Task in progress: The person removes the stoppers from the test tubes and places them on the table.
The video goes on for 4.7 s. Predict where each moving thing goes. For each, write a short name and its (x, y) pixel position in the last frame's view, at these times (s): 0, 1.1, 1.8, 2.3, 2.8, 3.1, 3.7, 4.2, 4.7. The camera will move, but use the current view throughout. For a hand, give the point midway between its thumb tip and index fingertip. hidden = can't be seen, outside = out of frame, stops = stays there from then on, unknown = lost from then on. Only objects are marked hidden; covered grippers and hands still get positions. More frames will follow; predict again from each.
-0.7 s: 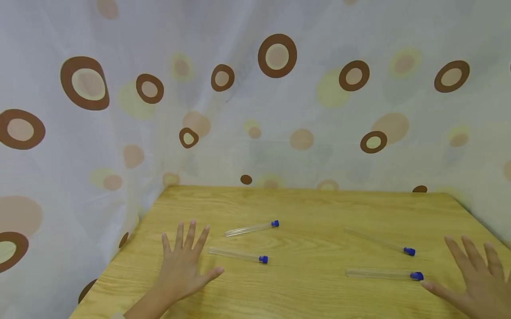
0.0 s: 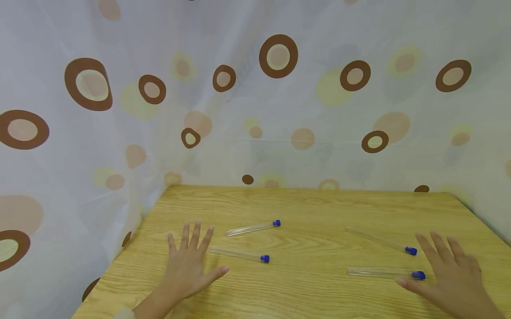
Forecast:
clear test tube: (237, 254) (237, 254) (237, 254) (237, 254) (237, 254) (237, 254) (238, 255) (241, 256) (248, 252)
blue stopper: (265, 259) (265, 259) (265, 259) (265, 259) (265, 259) (265, 259) (264, 260) (268, 261) (275, 254)
right hand: (409, 248) (351, 248) (323, 247) (304, 252) (285, 256) (276, 256) (274, 260) (274, 260) (282, 255)

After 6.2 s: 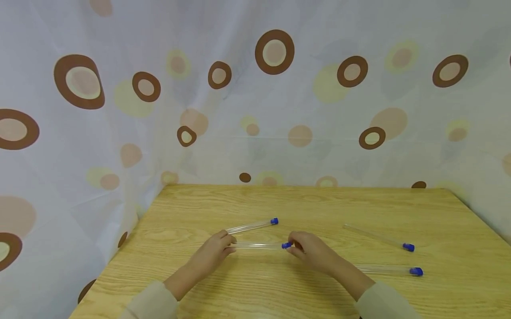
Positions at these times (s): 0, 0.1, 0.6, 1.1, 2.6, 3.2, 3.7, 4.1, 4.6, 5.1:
clear test tube: (256, 246) (257, 247) (266, 247) (271, 249) (285, 256) (292, 257) stops
blue stopper: (287, 245) (288, 246) (297, 248) (303, 249) (318, 258) (326, 260) stops
left hand: (242, 244) (244, 245) (251, 247) (255, 248) (267, 252) (272, 252) stops
right hand: (291, 246) (292, 246) (299, 249) (304, 251) (320, 259) (326, 259) (328, 258) (330, 259) stops

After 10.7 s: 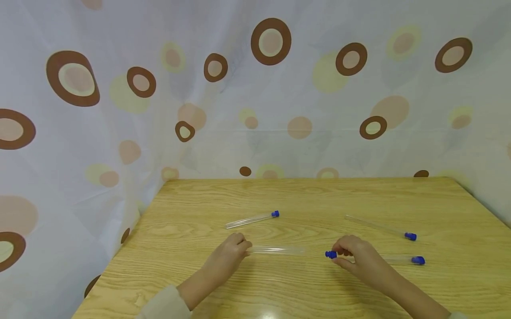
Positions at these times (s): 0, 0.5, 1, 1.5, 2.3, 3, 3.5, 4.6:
clear test tube: (277, 251) (272, 251) (267, 254) (264, 254) stops

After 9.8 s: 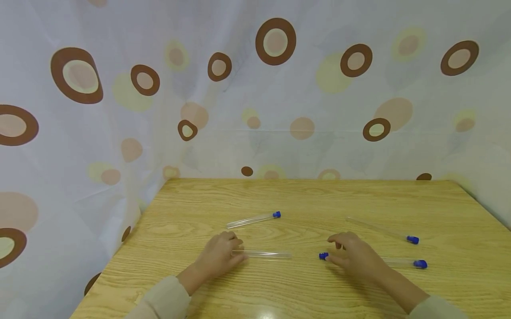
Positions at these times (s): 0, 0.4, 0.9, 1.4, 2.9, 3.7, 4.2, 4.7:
left hand: (251, 246) (248, 236) (246, 226) (245, 222) (242, 223) stops
right hand: (329, 247) (330, 237) (318, 228) (307, 221) (292, 219) stops

